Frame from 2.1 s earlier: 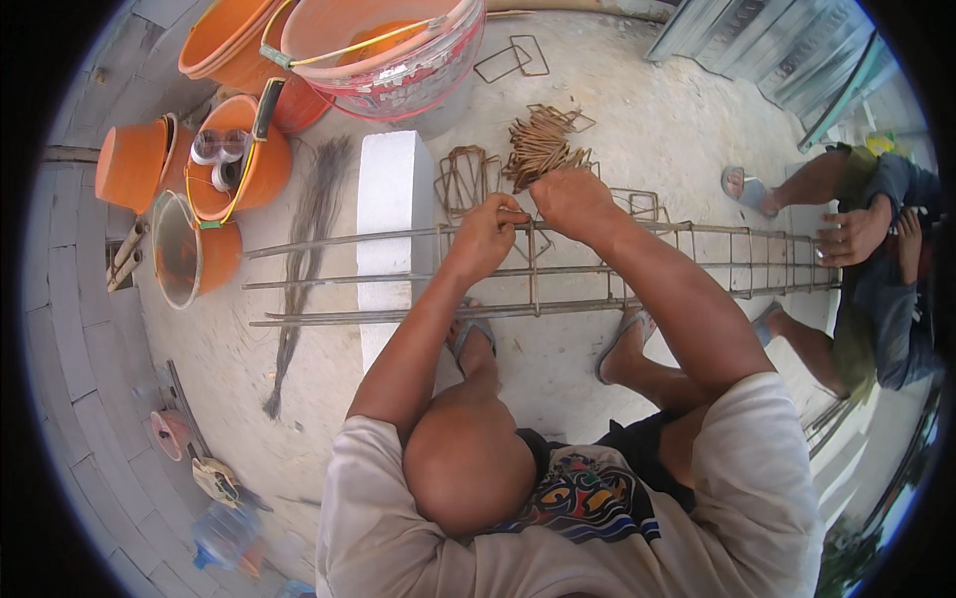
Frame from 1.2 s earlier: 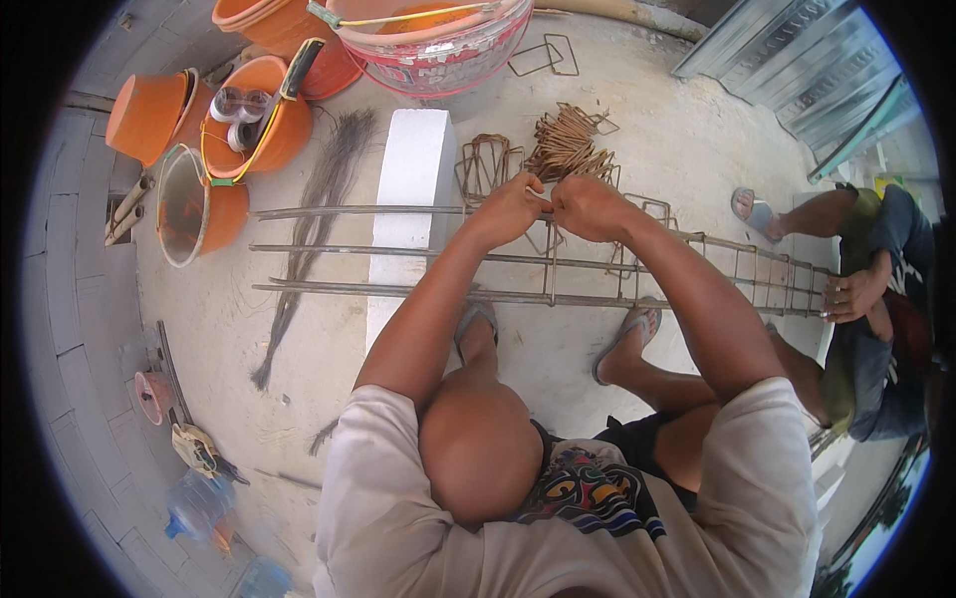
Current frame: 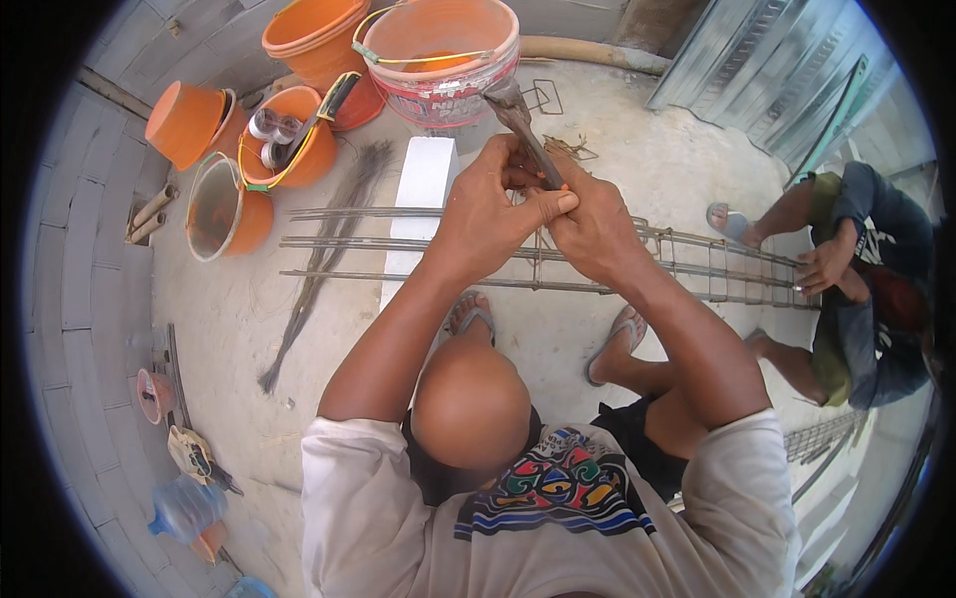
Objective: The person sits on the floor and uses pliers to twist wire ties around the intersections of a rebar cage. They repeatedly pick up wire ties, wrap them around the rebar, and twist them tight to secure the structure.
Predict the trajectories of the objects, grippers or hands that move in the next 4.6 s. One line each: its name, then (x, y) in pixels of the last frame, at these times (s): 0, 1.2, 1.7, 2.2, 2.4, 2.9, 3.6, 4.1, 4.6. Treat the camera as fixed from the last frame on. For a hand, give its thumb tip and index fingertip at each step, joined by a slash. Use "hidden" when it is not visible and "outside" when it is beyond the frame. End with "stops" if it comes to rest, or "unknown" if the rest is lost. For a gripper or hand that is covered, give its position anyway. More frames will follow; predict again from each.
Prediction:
dark metal pliers: (530, 142) (601, 167) (561, 156) (593, 174) (582, 210) (596, 185) (623, 225) (621, 198) (607, 186)
thin tie wire: hidden (538, 205) (542, 200) (540, 192) (582, 160) (584, 154) hidden hidden hidden
left hand: (563, 201)/(534, 162) (534, 188)/(533, 204) (541, 185)/(538, 203) (543, 183)/(541, 186) (579, 208)/(570, 184) (586, 204)/(577, 185) (598, 222)/(600, 200) (613, 207)/(603, 178) (606, 199)/(593, 169)
right hand: (531, 212)/(538, 177) (602, 196)/(576, 169) (571, 175)/(542, 166) (582, 178)/(583, 177) (596, 204)/(586, 197) (605, 161)/(605, 150) (627, 227)/(636, 214) (642, 204)/(648, 195) (631, 177)/(633, 172)

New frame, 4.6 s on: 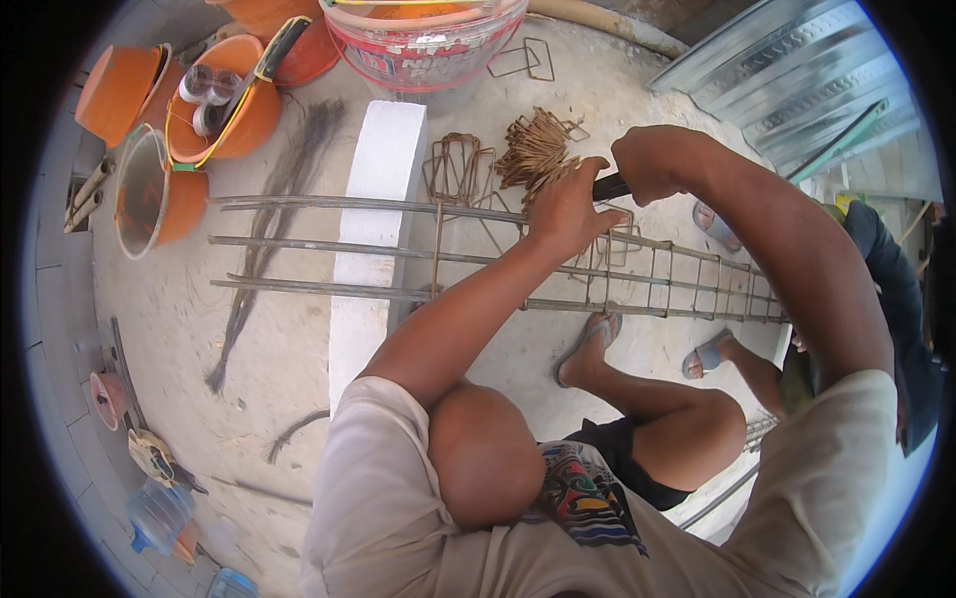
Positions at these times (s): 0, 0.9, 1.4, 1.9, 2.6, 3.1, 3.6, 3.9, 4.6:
dark metal pliers: (606, 187) (599, 180) (605, 215) (626, 267) (637, 283) (645, 276) stops
thin tie wire: hidden hidden hidden (607, 238) (549, 282) (549, 354) (460, 222) (444, 206) (443, 205)
left hand: (611, 212)/(598, 170) (609, 212)/(598, 185) (584, 233)/(601, 180) (587, 239)/(603, 231) (542, 272)/(526, 265) (515, 338)/(496, 339) (411, 186)/(399, 174) (437, 184)/(414, 189) (450, 176)/(439, 187)
right hand: (652, 197)/(653, 189) (636, 170)/(638, 155) (628, 239)/(642, 249) (652, 292)/(622, 285) (648, 319)/(681, 273) (603, 370)/(587, 360) (504, 253)/(502, 257) (460, 226)/(461, 229) (450, 231)/(449, 233)

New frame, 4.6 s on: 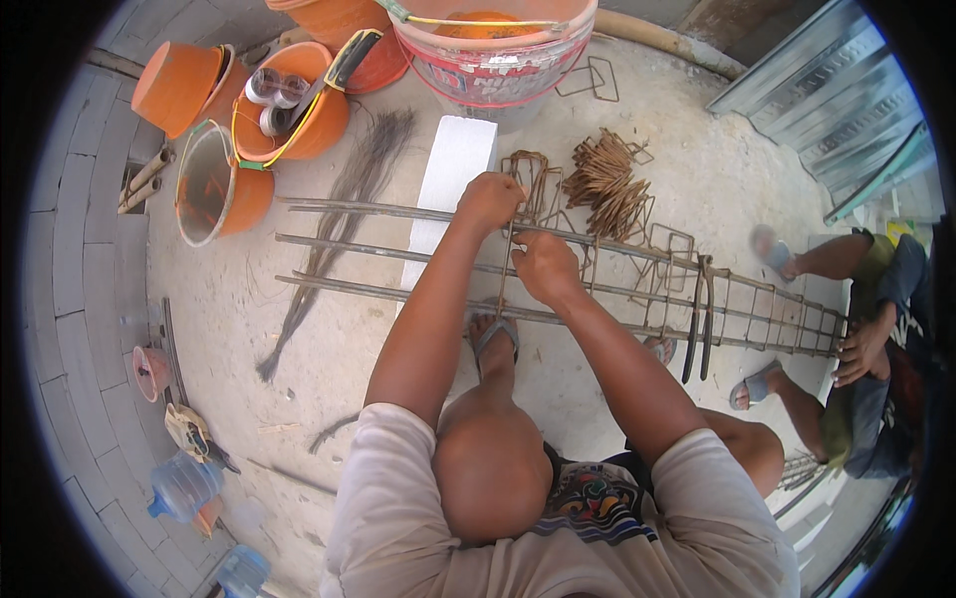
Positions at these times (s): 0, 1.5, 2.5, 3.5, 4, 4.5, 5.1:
left hand: (524, 193)/(513, 202) (512, 212)/(508, 218) (500, 234)/(496, 217) (501, 231)/(493, 216) (507, 229)/(496, 214) (512, 232)/(503, 221) (493, 238)/(505, 219)
right hand: (522, 247)/(520, 248) (526, 222)/(531, 223) (508, 214)/(521, 217) (502, 221)/(512, 226) (510, 220)/(522, 220) (527, 222)/(522, 222) (524, 202)/(530, 209)

